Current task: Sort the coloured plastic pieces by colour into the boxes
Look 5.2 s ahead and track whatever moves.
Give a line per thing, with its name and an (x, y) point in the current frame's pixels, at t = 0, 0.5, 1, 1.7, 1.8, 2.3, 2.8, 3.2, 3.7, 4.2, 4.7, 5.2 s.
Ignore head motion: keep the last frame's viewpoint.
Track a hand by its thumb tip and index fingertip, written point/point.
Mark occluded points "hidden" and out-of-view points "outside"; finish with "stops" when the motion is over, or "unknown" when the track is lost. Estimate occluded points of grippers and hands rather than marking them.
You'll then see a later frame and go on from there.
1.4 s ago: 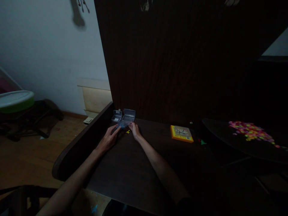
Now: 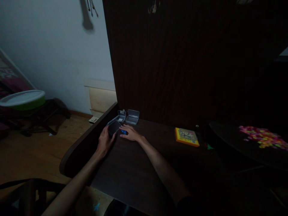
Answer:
clear plastic hinged box: (187, 135) (187, 135) (187, 135) (185, 133) (185, 133) (185, 133) (170, 141) (152, 149) (150, 147) (150, 146) (151, 148) (152, 144)
white plastic pieces: hidden hidden hidden hidden hidden hidden (169, 142) (152, 150) (150, 148) (150, 148) (151, 150) (150, 147)
left hand: (115, 133)/(110, 125) (117, 132)/(111, 134) (123, 138)/(122, 132) (137, 133)/(134, 126) (135, 131)/(135, 127) (134, 131)/(135, 126) (139, 137)/(139, 128) (152, 157)/(153, 141) (152, 155)/(151, 139) (152, 154)/(151, 139) (151, 156)/(151, 137) (148, 153)/(149, 139)
right hand: (120, 137)/(118, 129) (121, 138)/(119, 133) (129, 124)/(125, 126) (187, 130)/(181, 129) (186, 134)/(184, 127) (188, 140)/(182, 127) (173, 147)/(168, 134) (155, 156)/(152, 145) (154, 155)/(152, 145) (156, 154)/(152, 145) (155, 152)/(152, 144) (158, 131)/(154, 132)

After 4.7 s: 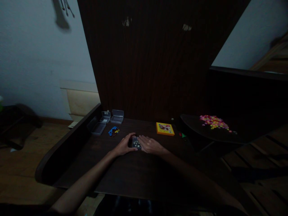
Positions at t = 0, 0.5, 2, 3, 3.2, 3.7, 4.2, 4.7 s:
clear plastic hinged box: (136, 143) (136, 138) (117, 128) (132, 125) (132, 123) (130, 118) stops
yellow hinged box: (165, 129) (165, 129) (165, 129) (165, 129) (165, 129) (164, 129) (156, 132) (148, 139)
white plastic pieces: (137, 145) (135, 142) (116, 129) (113, 130) stops
left hand: (137, 150)/(136, 134) (133, 147)/(134, 135) (105, 137)/(113, 130) (132, 132)/(130, 127) (130, 131)/(129, 129) (127, 125)/(126, 127) (140, 139)/(139, 127) (144, 146)/(143, 133)
right hand: (140, 147)/(137, 139) (141, 127)/(138, 128) (135, 142)/(133, 135) (139, 143)/(134, 140) (146, 142)/(142, 140) (165, 135)/(163, 125) (159, 139)/(154, 130) (148, 146)/(144, 138)

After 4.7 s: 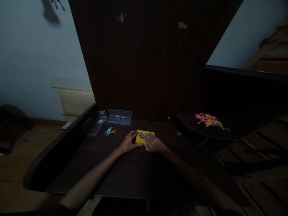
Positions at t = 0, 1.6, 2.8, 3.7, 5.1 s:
yellow hinged box: (145, 138) hidden (107, 119) (110, 122) (134, 136)
right hand: (145, 146)/(142, 137) (141, 133)/(139, 134) (140, 134)/(139, 135) (140, 134)/(139, 136) (136, 153)/(135, 149)

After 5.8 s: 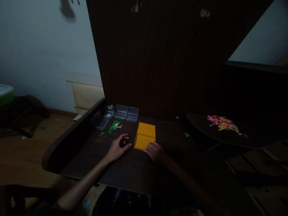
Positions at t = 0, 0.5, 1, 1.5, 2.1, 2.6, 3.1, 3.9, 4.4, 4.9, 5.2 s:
yellow hinged box: (145, 137) (146, 136) (146, 136) (147, 130) (147, 126) (146, 121) (146, 118) stops
green plastic pieces: (112, 127) (112, 127) (113, 127) (115, 125) (119, 124) (117, 122) hidden hidden hidden hidden (120, 125)
left hand: (130, 145)/(128, 136) (110, 140)/(102, 132) (113, 136)/(104, 129) (117, 134)/(111, 126) (121, 129)/(117, 121) (121, 127)/(121, 122) (121, 127)/(122, 121) (122, 127)/(123, 125) (123, 128)/(125, 125) (123, 127)/(122, 125) (122, 128)/(121, 121)
right hand: (145, 150)/(148, 152) (153, 128)/(156, 126) (156, 126)/(155, 127) (157, 119)/(156, 119) (156, 115)/(155, 114) (156, 112)/(156, 111) (155, 110)/(155, 108) (153, 111)/(156, 109) (144, 128)/(145, 125) (145, 129)/(144, 128) (145, 129)/(144, 128)

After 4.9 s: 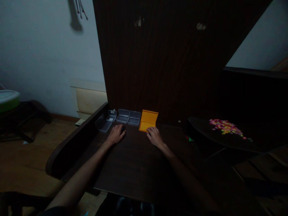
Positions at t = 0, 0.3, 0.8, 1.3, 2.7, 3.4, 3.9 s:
left hand: (125, 131)/(124, 128) (124, 132)/(123, 124) (126, 131)/(127, 127) (127, 129)/(126, 127) (130, 134)/(130, 127) (141, 153)/(143, 141) (140, 153)/(143, 141)
right hand: (147, 132)/(146, 131) (147, 132)/(146, 132) (147, 133)/(145, 131) (148, 133)/(146, 129) (160, 151)/(157, 145) (155, 154)/(153, 144) (154, 156)/(151, 145)

